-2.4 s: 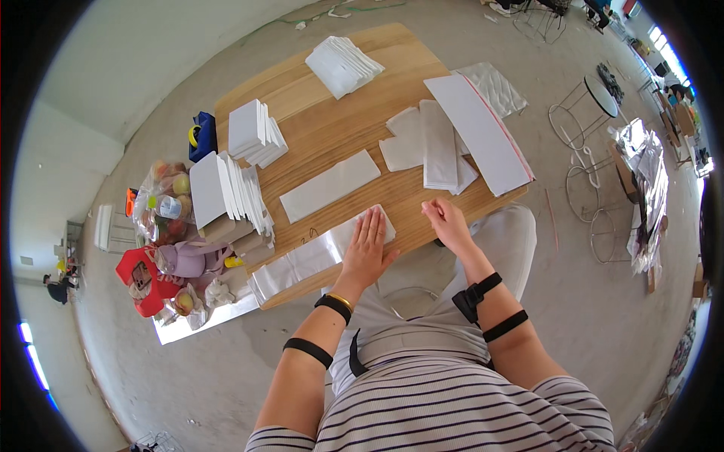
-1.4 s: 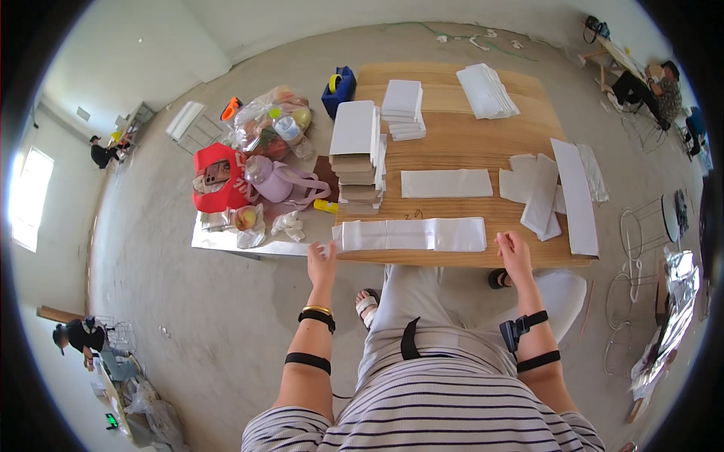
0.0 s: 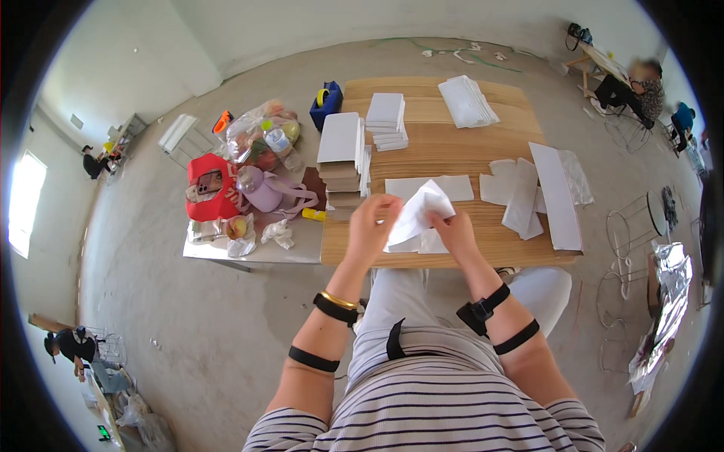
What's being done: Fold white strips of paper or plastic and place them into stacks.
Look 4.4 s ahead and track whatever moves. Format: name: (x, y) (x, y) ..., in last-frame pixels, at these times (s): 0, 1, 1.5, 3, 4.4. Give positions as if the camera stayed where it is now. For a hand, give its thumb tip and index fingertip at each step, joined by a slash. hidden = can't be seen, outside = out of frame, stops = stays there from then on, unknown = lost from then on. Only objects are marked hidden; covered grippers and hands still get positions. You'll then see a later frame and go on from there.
white paper strip: (420, 212) (453, 227) (453, 227) (449, 237) (460, 232)
left hand: (407, 211)/(404, 209) (388, 211)/(388, 206) (442, 244)/(441, 244) (423, 265)/(416, 233) (425, 254)/(403, 220)
right hand: (427, 216)/(432, 216) (529, 231)/(526, 239) (516, 231)/(511, 242) (470, 256)/(476, 231) (428, 250)/(436, 219)

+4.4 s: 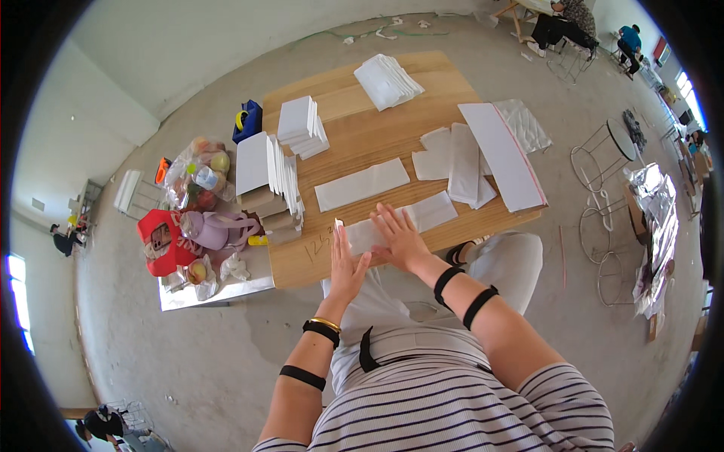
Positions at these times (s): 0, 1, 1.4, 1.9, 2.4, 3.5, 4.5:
white paper strip: (402, 221) (409, 218) (403, 218) (394, 220) (390, 218) (422, 211) (422, 211)
left hand: (372, 254)/(341, 225) (414, 247)/(395, 213) (392, 256)/(372, 224) (388, 258)/(367, 216) (373, 234)/(354, 201) (394, 207)/(382, 183) (368, 214)/(361, 181)
right hand: (375, 247)/(375, 214) (430, 236)/(433, 221) (388, 248)/(387, 218) (394, 252)/(392, 214) (398, 231)/(397, 199) (417, 216)/(421, 202) (377, 200)/(380, 186)

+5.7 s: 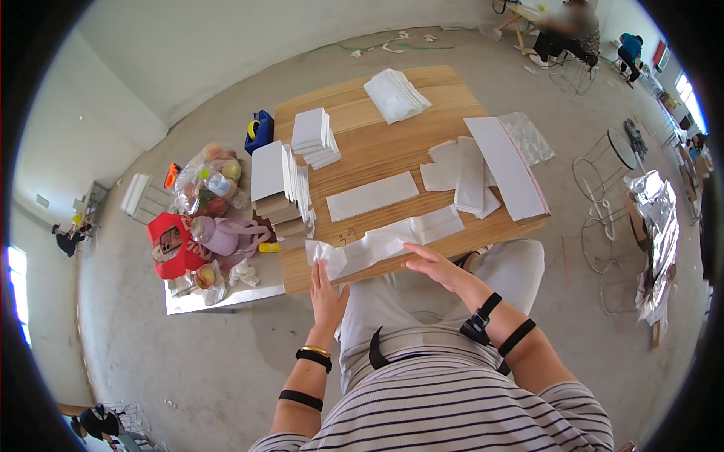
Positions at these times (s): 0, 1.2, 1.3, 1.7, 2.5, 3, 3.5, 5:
white paper strip: (436, 225) (436, 225) (436, 225) (436, 221) (410, 224) (395, 231) (396, 232) (397, 238)
left hand: (347, 286)/(320, 260) (344, 283)/(331, 260) (338, 278)/(324, 259) (421, 260)/(413, 226) (401, 259)/(383, 228) (395, 265)/(370, 233) (393, 266)/(366, 233) (359, 257)/(337, 234)
right hand: (408, 264)/(404, 246) (419, 250)/(414, 246) (433, 237)/(430, 236) (458, 223)/(465, 220) (434, 219)/(439, 211) (386, 247)/(386, 239) (386, 244)/(393, 238) (444, 231)/(446, 233)

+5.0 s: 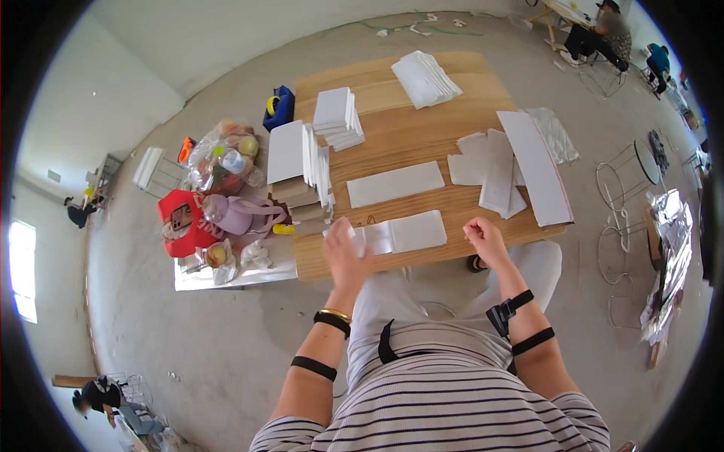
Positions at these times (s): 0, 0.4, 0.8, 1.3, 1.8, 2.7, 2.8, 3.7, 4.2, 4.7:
white paper strip: (377, 237) (374, 227) (413, 213) (424, 227) (428, 226) (430, 227) (429, 227) (430, 227) (436, 225) (429, 229)
left hand: (375, 248)/(353, 222) (353, 231)/(346, 230) (416, 238)/(407, 228) (403, 265)/(388, 232) (406, 262)/(395, 230) (408, 261)/(399, 229) (408, 261)/(399, 229) (423, 245)/(396, 210) (443, 253)/(433, 219) (410, 257)/(398, 223)
right hand: (464, 227)/(466, 229) (436, 230)/(436, 230) (417, 214)/(422, 207) (455, 215)/(461, 201) (471, 216)/(477, 205) (402, 255)/(401, 224) (402, 255)/(402, 223) (448, 217)/(454, 195) (462, 222)/(460, 213) (433, 230)/(437, 226)

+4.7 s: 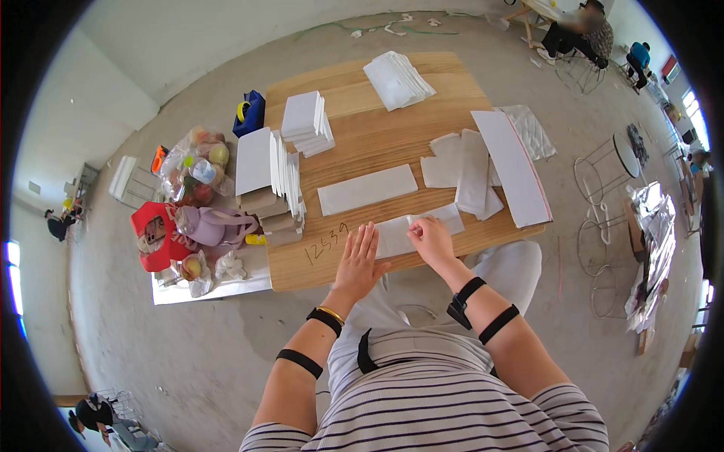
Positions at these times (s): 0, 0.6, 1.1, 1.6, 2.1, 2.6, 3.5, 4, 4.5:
white paper strip: (405, 233) (401, 233) (397, 234) (402, 229) (409, 233) (437, 229) stops
white paper strip: (368, 189) (368, 189) (368, 189) (368, 189) (368, 189) (368, 189) (369, 188) (367, 176) (311, 220)
right hand: (410, 234)/(413, 229) (405, 235)/(416, 234) (410, 236)/(418, 228) (392, 248)/(393, 219) (413, 235)/(418, 208) (433, 226)/(436, 213) (438, 227)/(441, 224) (387, 219)/(385, 202) (362, 242)/(363, 210)

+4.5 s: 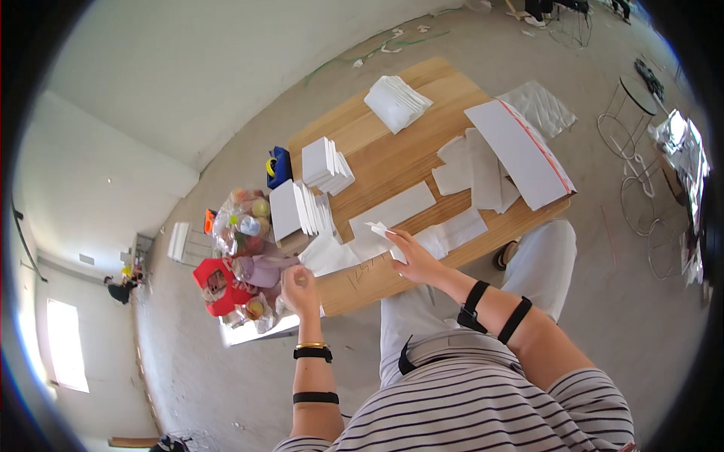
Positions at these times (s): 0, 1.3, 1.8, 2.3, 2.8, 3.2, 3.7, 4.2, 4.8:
white paper strip: (441, 238) (441, 238) (441, 238) (459, 227) (440, 234) (434, 241) (423, 252) stops
white paper strip: (345, 251) (378, 269) (371, 273) stops
left hand: (307, 270)/(304, 269) (381, 294)/(359, 271) (387, 288)/(364, 263) (456, 265)/(441, 232) (425, 270)/(401, 246) (427, 275)/(404, 248) (421, 277)/(381, 249) (448, 267)/(434, 229) unknown
right hand: (392, 261)/(386, 232) (430, 265)/(428, 248) (453, 248)/(459, 235) (482, 222)/(489, 219) (453, 223)/(457, 213) (408, 257)/(407, 248) (417, 248)/(423, 241) (456, 227)/(462, 228) (451, 232)/(456, 234)

